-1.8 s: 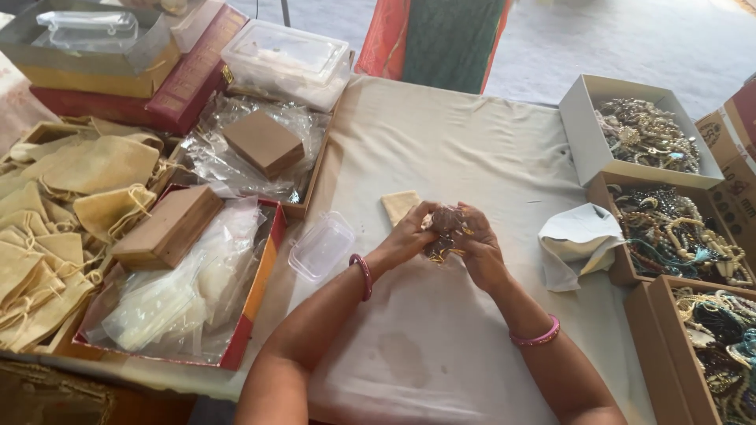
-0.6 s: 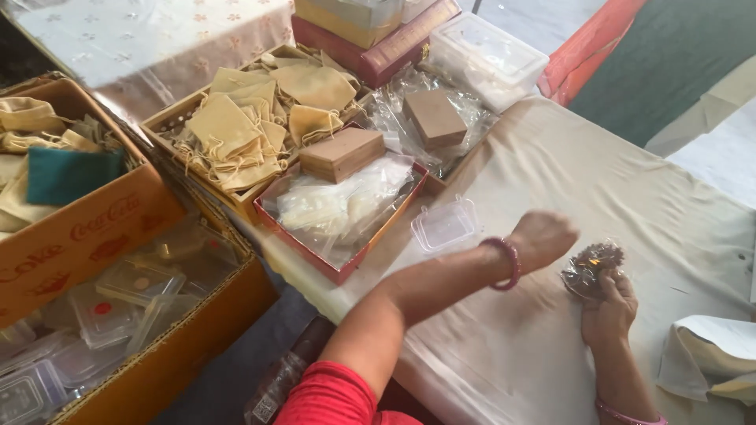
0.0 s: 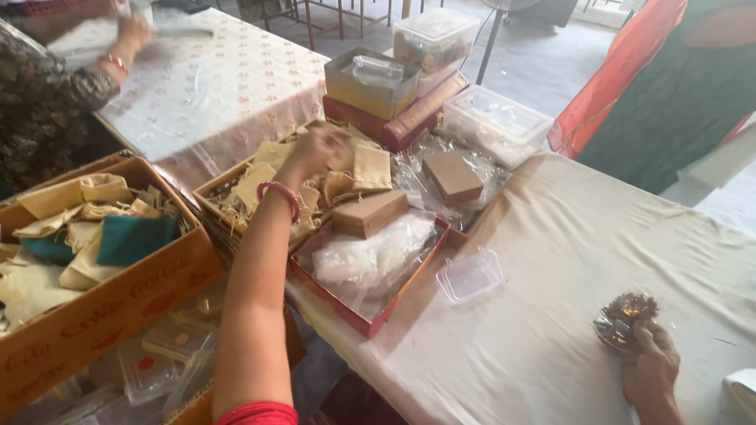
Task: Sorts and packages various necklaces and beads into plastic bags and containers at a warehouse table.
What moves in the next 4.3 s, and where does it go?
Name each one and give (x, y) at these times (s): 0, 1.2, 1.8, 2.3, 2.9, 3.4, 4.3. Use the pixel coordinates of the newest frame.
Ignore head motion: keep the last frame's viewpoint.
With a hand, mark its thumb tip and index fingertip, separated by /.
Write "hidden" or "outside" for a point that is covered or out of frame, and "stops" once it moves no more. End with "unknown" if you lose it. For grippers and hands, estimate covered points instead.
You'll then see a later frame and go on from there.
plastic bag of beaded jewelry: (622, 321) (652, 334) (609, 331) (591, 336) (602, 337) (610, 327) (605, 340)
beige drawstring pouch: hidden (585, 241) (572, 272) (575, 272) (597, 267) (626, 292) (598, 287)
left hand: (340, 145)/(349, 140) (596, 274)/(606, 270) (590, 298)/(586, 296) (579, 307)/(604, 289) (591, 312)/(626, 306) (592, 297)/(608, 265) (591, 314)/(590, 308)
right hand: (643, 323)/(640, 315) (676, 334)/(664, 314) (627, 318)/(618, 306) (602, 322)/(605, 315) (626, 319)/(633, 307) (630, 314)/(627, 316) (618, 321)/(639, 319)

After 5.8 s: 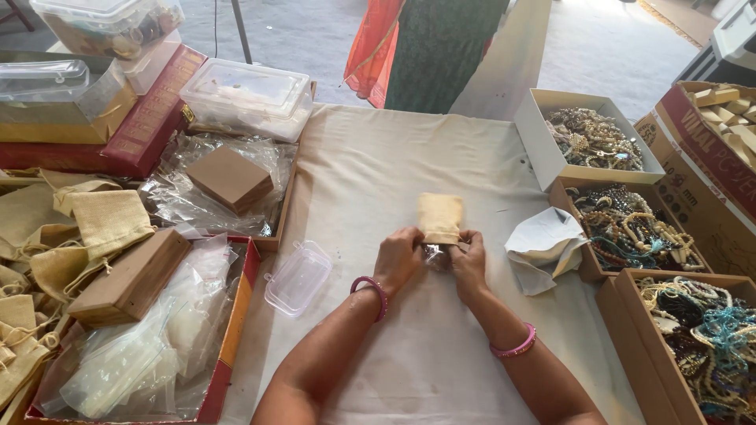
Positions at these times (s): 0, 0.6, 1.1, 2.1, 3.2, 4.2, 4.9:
plastic bag of beaded jewelry: (436, 255) (417, 242) (416, 247) hidden hidden hidden hidden
beige drawstring pouch: (439, 218) (421, 212) (413, 214) (418, 212) (418, 213) (450, 202) (450, 202)
small clear plastic container: (298, 277) (298, 277) (298, 277) (298, 277) (298, 277) (378, 239) (412, 249)
white wiping cloth: (545, 248) (545, 248) (545, 248) (545, 248) (545, 248) (483, 213) (452, 204)
left hand: (419, 245)/(421, 236) (417, 245)/(416, 232) (406, 232)/(400, 221) (403, 232)/(400, 225) (399, 242)/(403, 240) (400, 230)/(354, 205) (402, 274)/(395, 223)
right hand: (447, 239)/(457, 234) (432, 254)/(423, 241) (420, 252)/(419, 230) (411, 247)/(411, 229) (400, 258)/(408, 219) (479, 218)/(480, 207) (456, 226)/(447, 208)

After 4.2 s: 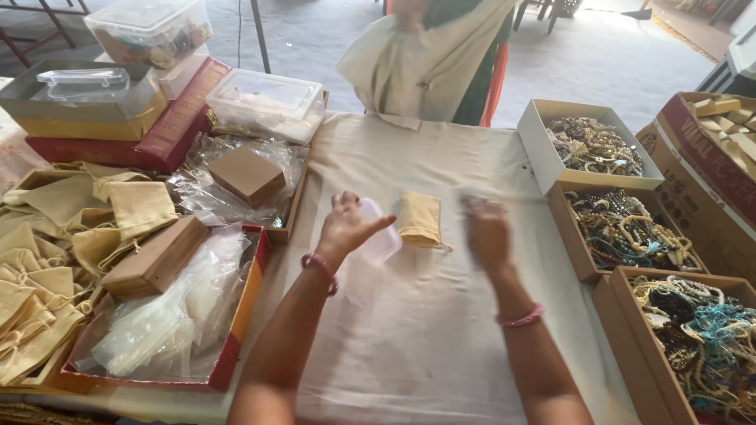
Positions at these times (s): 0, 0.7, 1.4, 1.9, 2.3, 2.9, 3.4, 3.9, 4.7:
small clear plastic container: (376, 233) (409, 243) (420, 226) (419, 225) (408, 232) stops
white wiping cloth: (475, 210) (443, 197) (402, 223) (407, 224) (426, 212) (425, 218) (435, 216) (436, 229) (442, 230)
left hand: (395, 221)/(354, 200) (397, 264)/(392, 218) (408, 254)/(392, 199) (411, 254)/(392, 197) (411, 255)/(391, 194) stops
right hand: (472, 215)/(472, 205) (448, 220)/(440, 203) (403, 247)/(394, 237) (408, 246)/(401, 235) (416, 242)/(411, 221) (418, 239)/(412, 222) (418, 236)/(422, 219) (436, 242)/(431, 238) (411, 241)/(430, 243)

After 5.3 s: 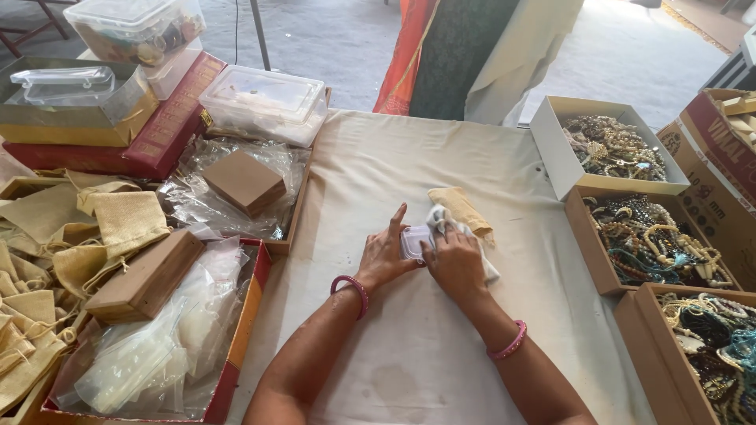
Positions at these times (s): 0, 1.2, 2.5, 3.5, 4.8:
small clear plastic container: (419, 242) (415, 241) (418, 244) (417, 241) (418, 223)
white wiping cloth: (455, 233) (436, 226) (447, 231) (443, 231) (440, 236)
left hand: (428, 267)/(401, 202) (424, 264)/(397, 201) (426, 265)/(398, 202) (427, 262)/(399, 201) (396, 219)/(408, 231)
right hand: (423, 242)/(437, 225) (412, 249)/(416, 224) (412, 255)/(431, 231) (408, 254)/(417, 225) (433, 261)/(435, 235)

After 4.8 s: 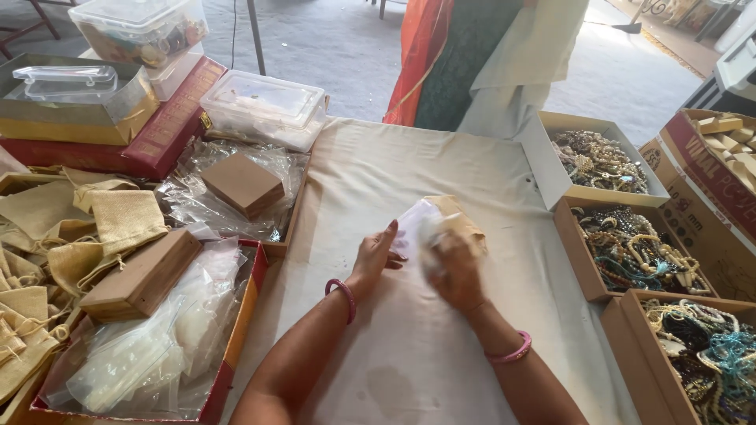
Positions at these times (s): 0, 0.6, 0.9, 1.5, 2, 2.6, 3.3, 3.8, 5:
small clear plastic container: (415, 228) (419, 228) (414, 246) (413, 223) (415, 225) (418, 226) (411, 235) (413, 232) (435, 233)
white wiping cloth: (437, 241) (398, 254) (444, 218) (437, 221) (422, 249) (426, 256) (429, 241) (421, 249) (407, 255)
left hand: (393, 224)/(405, 236) (394, 230)/(420, 234) (402, 233)/(424, 243) (427, 254)/(402, 205) (386, 227)/(398, 220) (401, 231)/(424, 234) (390, 225)/(417, 218) (392, 226)/(421, 223) (393, 229)/(416, 217)
right hand: (430, 266)/(432, 239) (390, 305)/(391, 261) (420, 259)/(440, 222) (429, 258)/(433, 227) (418, 273)/(402, 260) (423, 259)/(420, 233) (425, 257)/(422, 235) (415, 260)/(418, 230) (408, 282)/(409, 241)

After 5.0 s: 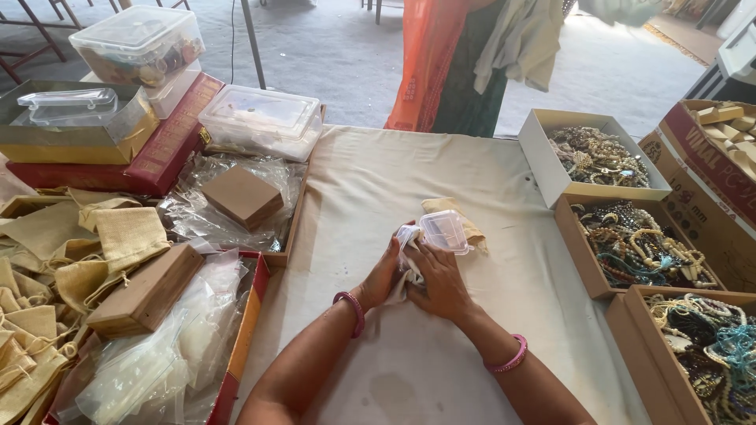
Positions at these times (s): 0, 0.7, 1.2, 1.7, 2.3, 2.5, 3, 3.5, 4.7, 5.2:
small clear plastic container: (435, 236) (433, 245) (426, 246) (429, 245) (428, 243) (426, 243) (402, 230) (433, 242) (425, 239) (423, 243)
white wiping cloth: (408, 260) (404, 258) (417, 261) (411, 275) (412, 269) (412, 265) (430, 258) (415, 273) (432, 254) (445, 244)
left hand: (392, 234)/(416, 221) (407, 254)/(411, 232) (411, 243)/(409, 228) (413, 244)/(416, 233) (407, 240)/(413, 233) (405, 238)/(412, 230) (371, 225)/(385, 224) (407, 241)/(415, 233) (420, 251)/(427, 242) (400, 231)/(422, 232)
right hand: (409, 286)/(409, 246) (420, 282)/(410, 253) (410, 284)/(394, 269) (424, 274)/(425, 245) (406, 283)/(404, 257) (419, 272)/(418, 244) (438, 263)/(434, 249) (418, 282)/(406, 261) (431, 262)/(437, 233) (429, 254)/(453, 224)

